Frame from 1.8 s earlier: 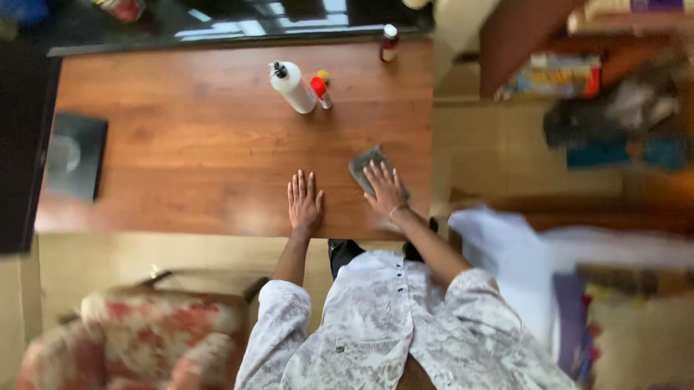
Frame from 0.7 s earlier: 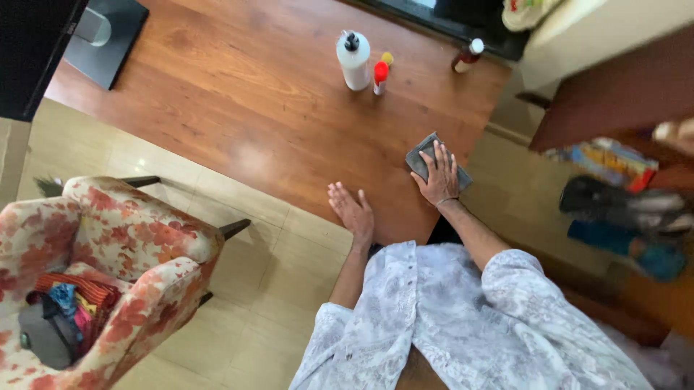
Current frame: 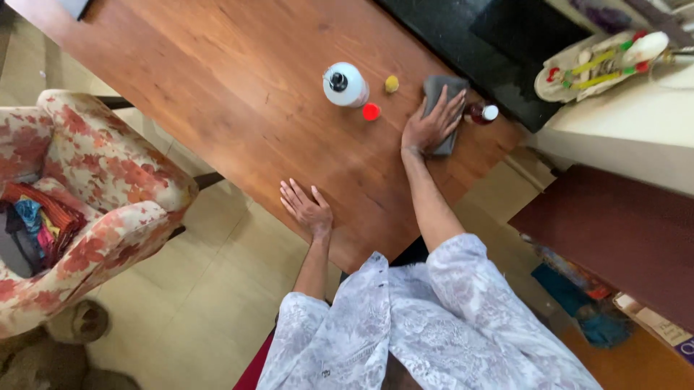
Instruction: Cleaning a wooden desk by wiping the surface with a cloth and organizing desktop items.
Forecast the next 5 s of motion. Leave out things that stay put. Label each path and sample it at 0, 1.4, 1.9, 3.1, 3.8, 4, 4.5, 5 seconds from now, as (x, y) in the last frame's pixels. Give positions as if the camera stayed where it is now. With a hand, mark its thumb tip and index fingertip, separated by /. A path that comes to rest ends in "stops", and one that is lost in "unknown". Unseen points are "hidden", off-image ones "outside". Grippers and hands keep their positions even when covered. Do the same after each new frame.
gray cloth: (442, 110) (482, 174) (460, 176) (412, 169) stops
white tube with red cap: (371, 112) (371, 112) (371, 112) (468, 74) (563, 103) (563, 104) (555, 102) (555, 102)
white bottle with black cap: (345, 85) (345, 85) (345, 85) (345, 85) (345, 85) (345, 85) (354, 75) (484, 57)
right hand: (428, 97)/(449, 84) (470, 159)/(476, 161) (444, 173)/(450, 155) (457, 74)/(471, 67) (549, 100)/(595, 98) (553, 101)/(608, 101) (336, 92)/(376, 48) (451, 66)/(506, 38)

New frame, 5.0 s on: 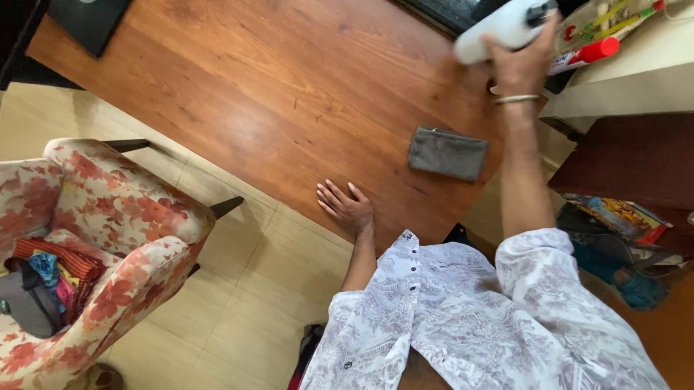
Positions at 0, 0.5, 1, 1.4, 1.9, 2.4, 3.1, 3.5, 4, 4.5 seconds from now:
white bottle with black cap: (503, 30) (553, 24) (548, 29) stops
small brown bottle with white cap: (509, 85) (509, 85) (515, 78) (511, 84) (526, 41) (532, 32) stops
small yellow lemon: (456, 85) (456, 85) (456, 85) (456, 85) (456, 85) (456, 85) (427, 178) (349, 291) (343, 350) (283, 250)
left hand: (349, 183)/(325, 180) (349, 181)/(325, 179) (353, 182)/(329, 178) (359, 182)/(335, 178) (361, 182)/(337, 177) (360, 182)/(337, 177) (361, 183)/(331, 176) (364, 200)/(371, 192) (358, 221)/(355, 205) (336, 176)/(335, 162)
right hand: (481, 44)/(534, 5) (550, 23)/outside (505, 70)/(556, 57) (488, 87)/(516, 71) (495, 44)/(534, 33) (505, 49)/(513, 56) (421, 134)/(419, 128) (384, 198)/(381, 194) (370, 222)/(369, 213) (351, 186)/(350, 184)

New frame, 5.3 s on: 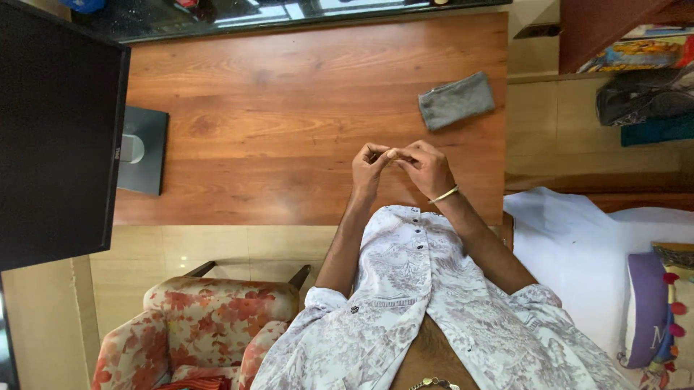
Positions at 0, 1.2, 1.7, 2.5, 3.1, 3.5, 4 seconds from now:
gray cloth: (457, 101) (457, 101) (479, 97) (432, 180) (417, 206) (370, 238) (299, 252)
left hand: (391, 152)/(388, 151) (440, 138)/(443, 146) (428, 141)/(432, 147) (427, 179)/(422, 166) (406, 203)/(407, 190) (374, 234)/(370, 221) (278, 265)/(295, 243)
right hand: (397, 159)/(399, 148) outside (470, 120)/(489, 84) (443, 167)/(437, 152) (413, 203)/(406, 183) (374, 231)/(366, 223) (328, 227)/(320, 214)

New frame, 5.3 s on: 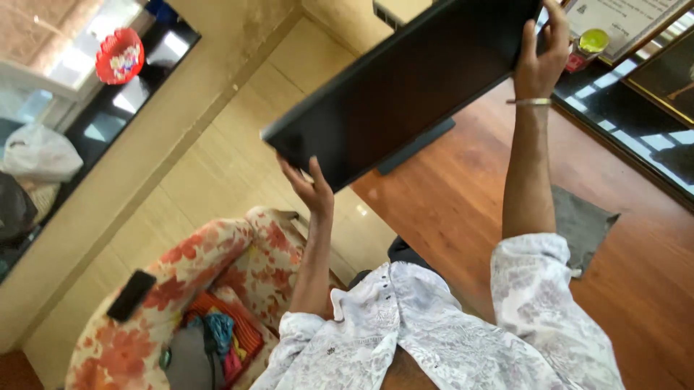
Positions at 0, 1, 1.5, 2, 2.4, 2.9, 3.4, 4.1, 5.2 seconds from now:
black computer monitor: (412, 87) (453, 98) (471, 124) (492, 116) (515, 148) (524, 142) (533, 148) (545, 147) (528, 120)
left hand: (312, 162)/(279, 153) (356, 200)/(353, 192) (361, 226)/(357, 196) (354, 198)/(353, 188) (355, 165)/(358, 153) (384, 81)/(382, 58) (405, 57)/(404, 28) (429, 8)/outside (396, 23)/outside
right hand: (526, 27)/(540, 9) (611, 0)/(593, 10) (650, 32)/(628, 28) (679, 67)/(664, 53) outside (683, 235)/(670, 227) (664, 261)/(649, 262) (626, 272)/(638, 264) (667, 220)/(659, 221)

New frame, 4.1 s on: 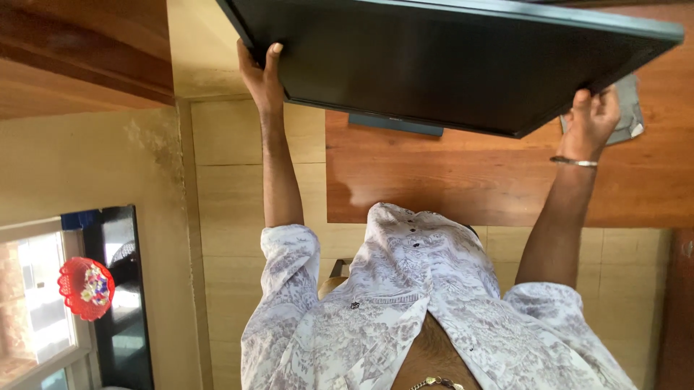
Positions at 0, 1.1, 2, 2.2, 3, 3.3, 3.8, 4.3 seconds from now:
gray cloth: (618, 113) (618, 113) (618, 113) (618, 113) (618, 113) (618, 113) (586, 94) (512, 130)
black computer monitor: (434, 63) (403, 57) (392, 34) (381, 31) (379, 31) (393, 31) (416, 31) (416, 31)
left hand: (278, 44)/(260, 32) (264, 73)/(237, 64) (252, 26)/(231, 14) (252, 36)/(234, 26) outside (373, 2)/outside (299, 124)/(273, 109) (345, 153)/(337, 134)
right hand: (583, 93)/(588, 80) (573, 33)/(571, 39) (562, 34)/(566, 41) (560, 12)/(562, 16) outside (394, 5)/outside (559, 102)/(598, 87) (453, 146)/(477, 133)

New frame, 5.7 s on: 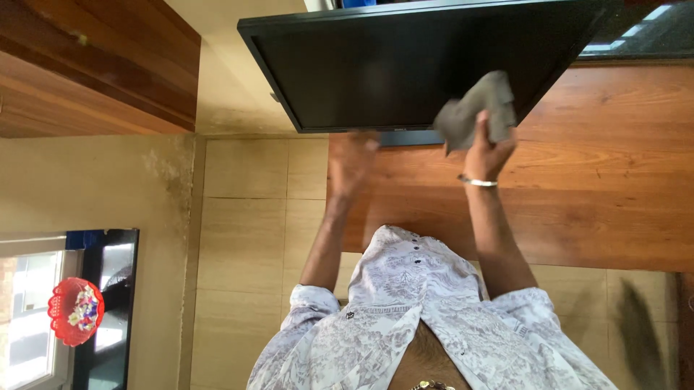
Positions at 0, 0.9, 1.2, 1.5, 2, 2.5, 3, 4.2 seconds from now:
gray cloth: (477, 110) (376, 88) (278, 86) (350, 167) (518, 89) (437, 172) (529, 119) (436, 211)
left hand: (372, 144)/(369, 130) (296, 111)/(290, 99) (291, 117)/(290, 103) (298, 124)/(299, 109) (302, 128)/(286, 115) (363, 196)/(347, 169) (380, 229)/(364, 184) (428, 213)/(428, 206)
right hand: (482, 112)/(484, 106) (394, 88)/(389, 64) (290, 82)/(274, 60) (355, 170)/(355, 167) (501, 88)/(506, 79) (433, 173)/(435, 164) (481, 124)/(479, 110) (444, 198)/(440, 193)

